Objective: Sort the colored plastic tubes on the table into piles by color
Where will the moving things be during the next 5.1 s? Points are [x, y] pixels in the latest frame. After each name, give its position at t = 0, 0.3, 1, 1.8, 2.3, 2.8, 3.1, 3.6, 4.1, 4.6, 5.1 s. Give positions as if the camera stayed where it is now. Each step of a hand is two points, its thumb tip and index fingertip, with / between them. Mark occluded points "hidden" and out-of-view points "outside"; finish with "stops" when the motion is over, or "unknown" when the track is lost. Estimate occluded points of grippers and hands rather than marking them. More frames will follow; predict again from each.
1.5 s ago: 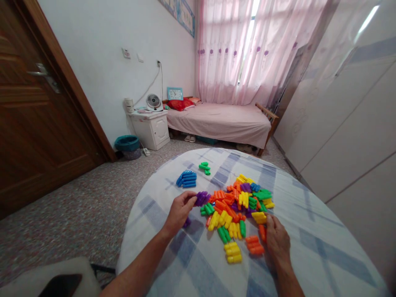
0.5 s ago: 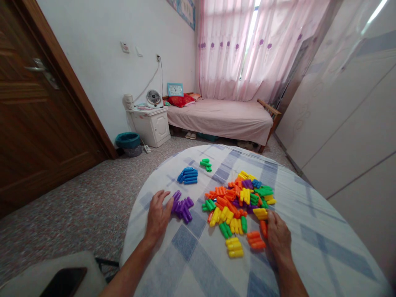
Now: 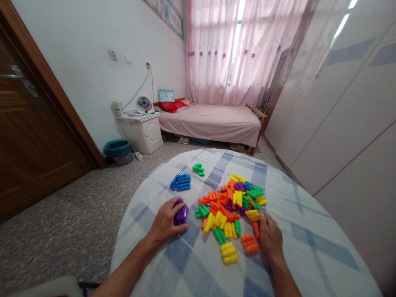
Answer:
purple tube piece: [181, 214] [180, 212] [175, 206] hidden hidden hidden hidden hidden hidden hidden hidden
green tube piece: [203, 211] [203, 211] [207, 207] [207, 168] [203, 171] stops
purple tube piece: [239, 187] [239, 187] [239, 187] [239, 187] [239, 187] [241, 186] [238, 186] [240, 184] [233, 184] [166, 200] [169, 202]
left hand: [186, 226]/[186, 204] [184, 217]/[184, 200] [208, 215]/[211, 213] [207, 170]/[210, 167] [218, 177]/[220, 174] [242, 190]/[243, 187] [240, 190]/[238, 183] [241, 192]/[240, 187] [230, 184]/[233, 180] [165, 196]/[167, 195] [167, 199]/[170, 198]

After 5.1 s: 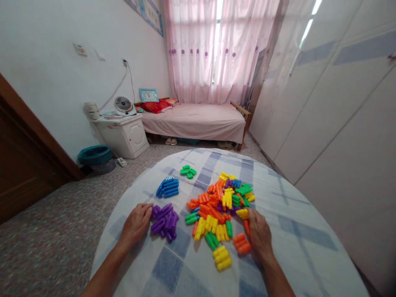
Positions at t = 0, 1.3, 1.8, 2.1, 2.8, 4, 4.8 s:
green tube piece: [244, 190] [245, 190] [236, 184] [206, 165] hidden hidden [191, 167]
green tube piece: hidden hidden [247, 188] [247, 188] [247, 188] [206, 165] [195, 174]
left hand: [152, 209]/[156, 207] [247, 199]/[245, 201] [231, 184]/[235, 181] [203, 168]/[205, 164] [199, 168]/[202, 166] [204, 169]/[209, 164] [225, 174]/[229, 174]

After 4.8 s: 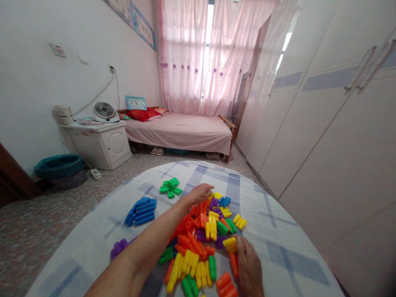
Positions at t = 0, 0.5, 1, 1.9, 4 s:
small green tube piece: hidden [212, 195] [212, 195] [209, 227] hidden
left hand: [211, 192]/[215, 191] [208, 199]/[214, 190] [208, 196]/[210, 192] [205, 231]/[210, 224] [187, 243]/[181, 224]
right hand: [233, 246]/[231, 237] [233, 248]/[231, 237] [234, 248]/[231, 237] [234, 244]/[230, 235] [233, 237]/[231, 224]

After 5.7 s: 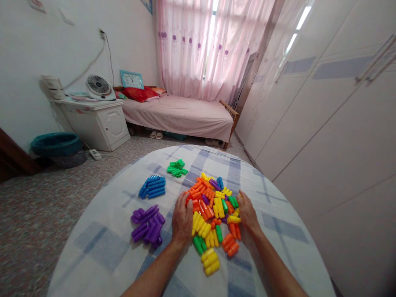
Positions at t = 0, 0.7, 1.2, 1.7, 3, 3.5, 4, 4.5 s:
yellow tube piece: hidden hidden [234, 211] [236, 210] [255, 201] [256, 202] hidden hidden
green tube piece: hidden hidden hidden [230, 200] [230, 200] [230, 201] [236, 207] [236, 207]
yellow tube block: [210, 262] [210, 262] [209, 237] [207, 222] [209, 226] stops
right hand: [240, 198]/[237, 192] [223, 253]/[233, 218] [203, 241]/[211, 211] [198, 226]/[208, 200] [255, 201]/[256, 198] [232, 205]/[227, 192] [244, 200]/[246, 194] [245, 198]/[247, 190]

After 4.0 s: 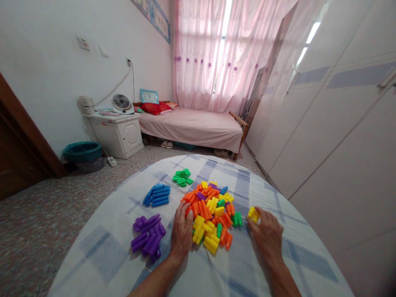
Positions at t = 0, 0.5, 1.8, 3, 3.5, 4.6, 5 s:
yellow tube piece: [227, 198] [227, 198] [239, 206] [267, 221] stops
long purple tube piece: hidden hidden [224, 201] [194, 202] [195, 202] [211, 208] [209, 221]
green tube block: hidden hidden hidden [194, 216] [196, 215] [189, 270] [189, 270]
left hand: [189, 212]/[191, 204] [188, 210]/[189, 203] [192, 211]/[193, 203] [188, 207]/[187, 204] [189, 208]/[188, 206] [198, 217]/[196, 205] [189, 212]/[189, 202]
right hand: [253, 217]/[255, 210] [253, 214]/[255, 205] [243, 206]/[241, 202] [273, 218]/[272, 217] [229, 208]/[228, 203] [217, 211]/[216, 211] [238, 206]/[236, 204]

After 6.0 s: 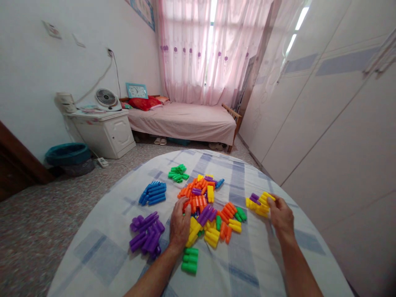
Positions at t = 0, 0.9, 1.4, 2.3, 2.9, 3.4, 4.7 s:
yellow tube piece: [266, 199] [216, 205] [265, 201] [263, 209] [263, 209] [263, 209] hidden
small purple tube piece: [254, 198] [203, 212] [191, 202] stops
green tube piece: [241, 214] [241, 214] [241, 214] [237, 214] [240, 213] [240, 210] [204, 197]
left hand: [188, 205]/[189, 199] [201, 216]/[201, 205] [189, 205]/[190, 200] stops
right hand: [268, 197]/[268, 195] [218, 204]/[214, 199] [267, 198]/[266, 196] [229, 216]/[226, 204] [235, 214]/[231, 205] [241, 216]/[232, 205] [239, 196]/[245, 187]

